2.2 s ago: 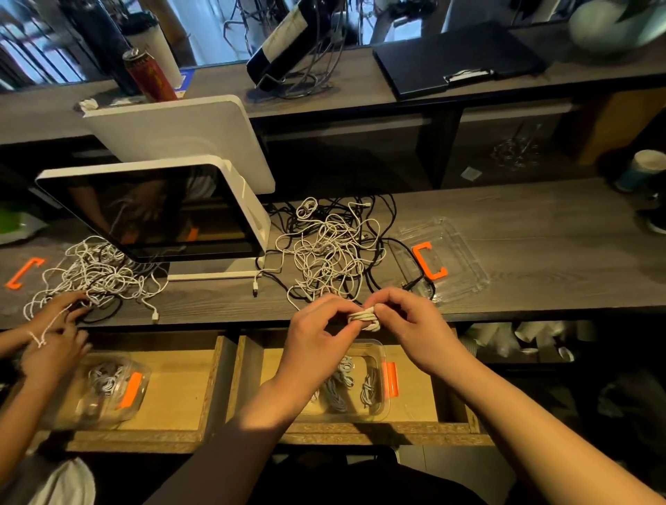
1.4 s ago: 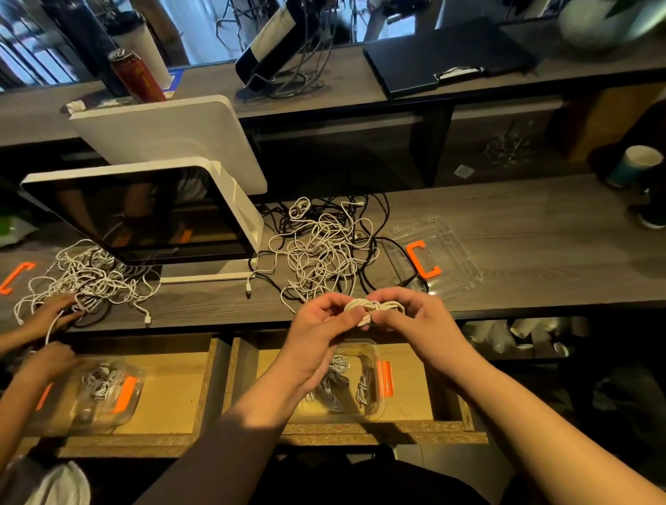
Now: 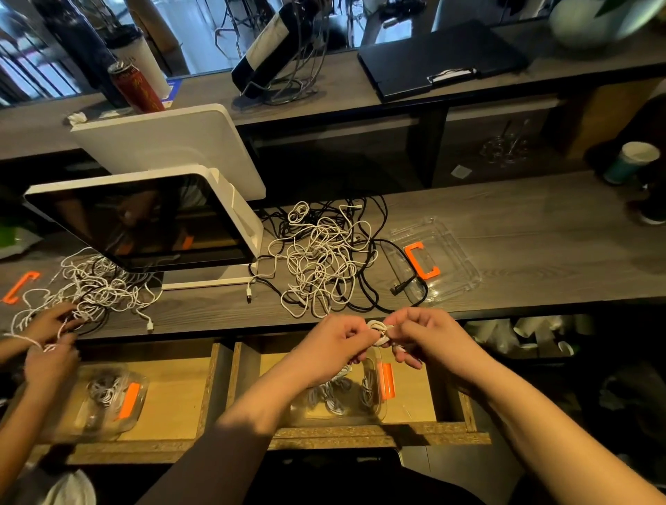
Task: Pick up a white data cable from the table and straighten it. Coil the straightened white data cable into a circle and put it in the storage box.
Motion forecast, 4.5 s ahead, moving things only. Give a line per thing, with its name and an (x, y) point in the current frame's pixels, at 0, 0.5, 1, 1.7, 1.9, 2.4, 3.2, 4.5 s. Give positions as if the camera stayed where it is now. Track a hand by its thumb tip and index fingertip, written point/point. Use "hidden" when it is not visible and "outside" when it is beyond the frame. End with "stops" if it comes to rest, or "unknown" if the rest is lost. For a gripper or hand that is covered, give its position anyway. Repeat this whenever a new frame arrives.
small bundled white data cable: (380, 333) (390, 330) (372, 327) (342, 356) (341, 362) (328, 367) stops
long white data cable: hidden hidden hidden hidden hidden (322, 294) (331, 262) (330, 154)
left hand: (378, 333)/(374, 349) (374, 322)/(361, 338) (360, 325)/(365, 318) (319, 352)/(316, 347) (317, 357)/(314, 352) (308, 327)/(312, 325) (324, 263)/(323, 269) (279, 170)/(284, 175)
right hand: (389, 331)/(380, 331) (385, 328)/(359, 333) (378, 325)/(362, 319) (341, 352)/(344, 354) (335, 361)/(340, 356) (332, 316)/(340, 308) (340, 262)/(349, 268) (389, 152)/(377, 160)

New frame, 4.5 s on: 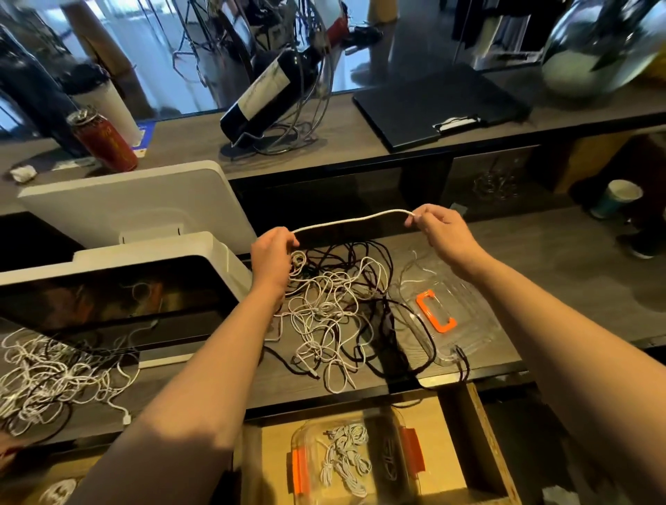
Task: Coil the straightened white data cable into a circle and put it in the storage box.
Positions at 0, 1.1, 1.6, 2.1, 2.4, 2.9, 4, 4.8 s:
long white data cable: (352, 220) (331, 248) (389, 280) (385, 288) (381, 293) (343, 285) (357, 314) (367, 307)
left hand: (291, 237)/(300, 246) (293, 214)/(306, 219) (416, 293)/(394, 304) (427, 316)/(406, 329) (416, 330)/(412, 330) (313, 281)/(317, 299) (356, 302)/(339, 307) (368, 309)/(357, 322)
right hand: (417, 215)/(405, 226) (401, 280)/(412, 292) (401, 285)/(405, 289) (412, 273)/(406, 277) (397, 281)/(400, 287) (386, 317)/(386, 307) (388, 327)/(389, 340) (395, 302)/(390, 313)

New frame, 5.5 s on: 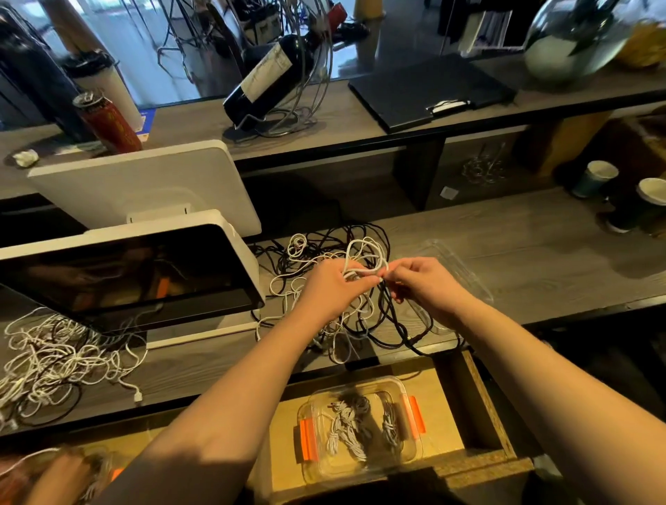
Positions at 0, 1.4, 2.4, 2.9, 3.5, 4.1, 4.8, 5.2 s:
long white data cable: (366, 262) (329, 241) (362, 280) (367, 311) (352, 331) (384, 351) (412, 333) (418, 318)
left hand: (379, 277)/(377, 271) (332, 248)/(330, 263) (325, 262)/(341, 290) (367, 306)/(365, 336) (301, 314)/(302, 338) (380, 328)/(371, 364) (397, 312)/(417, 329) (390, 279)/(432, 277)
right hand: (388, 273)/(376, 278) (400, 270)/(397, 286) (402, 309)/(391, 306) (366, 297)/(360, 302) (394, 316)/(407, 347) (398, 337)/(396, 351) (424, 341)/(420, 363) (440, 344)/(428, 374)

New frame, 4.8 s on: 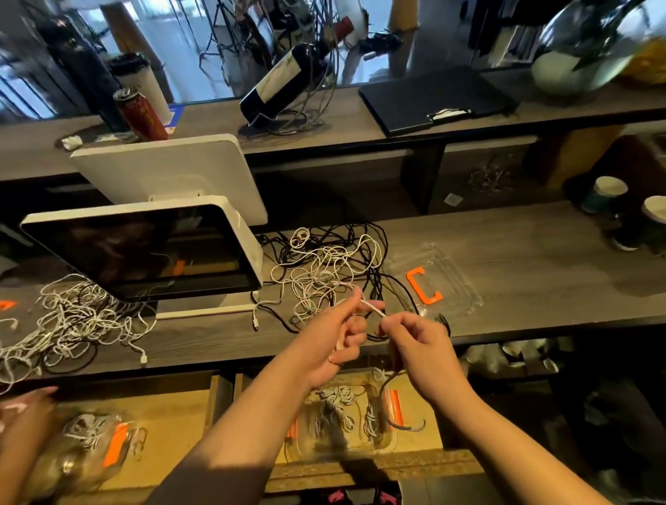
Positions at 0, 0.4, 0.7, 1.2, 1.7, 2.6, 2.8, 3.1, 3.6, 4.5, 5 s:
long white data cable: (374, 310) (379, 296) (378, 301) (383, 311) (389, 310) (403, 329) (405, 323) (397, 317) (372, 308) (375, 329) (392, 353)
left hand: (361, 290)/(380, 308) (356, 259)/(395, 261) (361, 254)/(400, 261) (357, 262)/(395, 266) (385, 266)/(412, 310) (424, 319)/(425, 348) (420, 313)/(419, 337) (396, 291)/(421, 292) (345, 266)/(380, 256) (381, 278)/(402, 302) (398, 303)/(424, 367)
right hand: (383, 318)/(377, 337) (397, 322)/(383, 348) (394, 329)/(390, 363) (392, 346)/(399, 373) (381, 351)/(389, 364) (416, 316)/(411, 312) (421, 319)/(414, 316) (418, 311)/(423, 322) (398, 336)/(399, 359) (379, 363)/(371, 372) (396, 345)/(423, 342)

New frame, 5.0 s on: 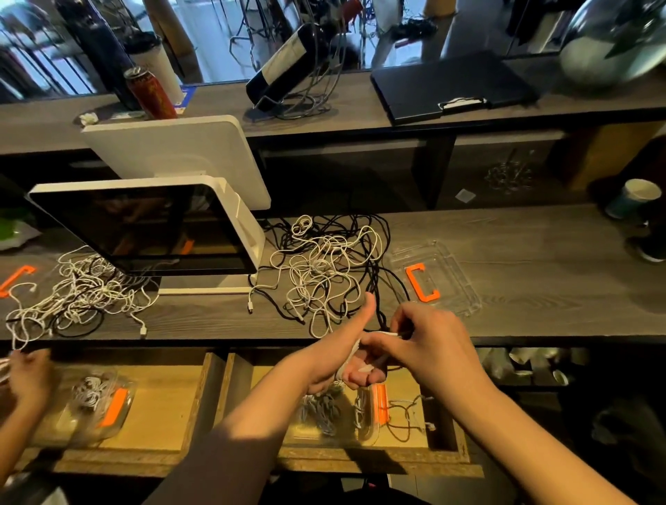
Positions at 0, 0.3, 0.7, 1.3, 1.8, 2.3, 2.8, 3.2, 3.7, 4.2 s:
long white data cable: (359, 346) (381, 348) (367, 340) (360, 324) (338, 312) (350, 308) (382, 352) (387, 357) (374, 337) (346, 309)
left hand: (370, 296)/(392, 363) (399, 347)/(398, 377) (380, 307)/(400, 321) (345, 283)/(379, 280) (313, 277)/(344, 266) (354, 263)/(377, 270) (402, 296)/(435, 378) (411, 351)/(429, 377) (389, 308)/(404, 319) (330, 273)/(364, 269)
right hand: (362, 339)/(393, 338) (389, 335)/(389, 334) (395, 320)/(395, 334) (380, 316)/(372, 340) (364, 341)/(365, 366) (352, 357)/(360, 367) (394, 336)/(423, 331) (401, 330)/(408, 330) (397, 307)/(393, 330) (380, 326)/(381, 357)

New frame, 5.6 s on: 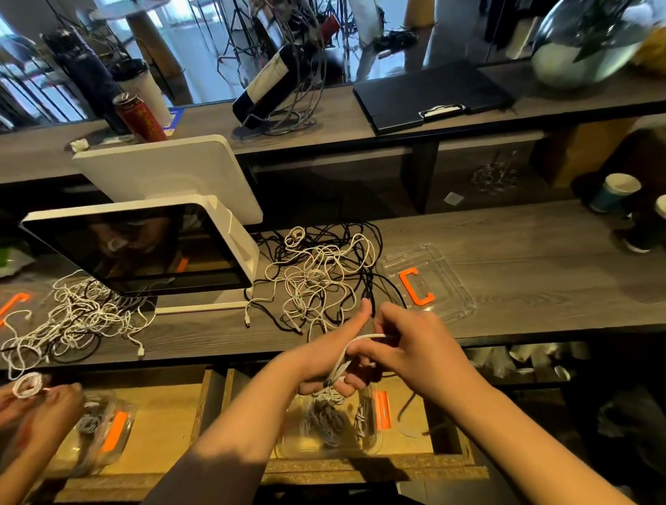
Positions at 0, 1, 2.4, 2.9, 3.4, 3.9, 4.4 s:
long white data cable: (346, 359) (328, 302) (341, 366) (340, 347) (354, 330) (358, 325) (365, 328)
left hand: (370, 300)/(379, 361) (313, 266)/(348, 261) (354, 305)/(384, 366) (355, 318)/(375, 323) (344, 293)/(378, 287) (342, 288)/(377, 284) (364, 316)/(374, 308)
right hand: (350, 349)/(383, 340) (382, 314)/(377, 338) (346, 340)/(363, 335) (376, 313)/(380, 320) (341, 331)/(338, 337) (340, 345)/(348, 354) (362, 355)/(366, 358)

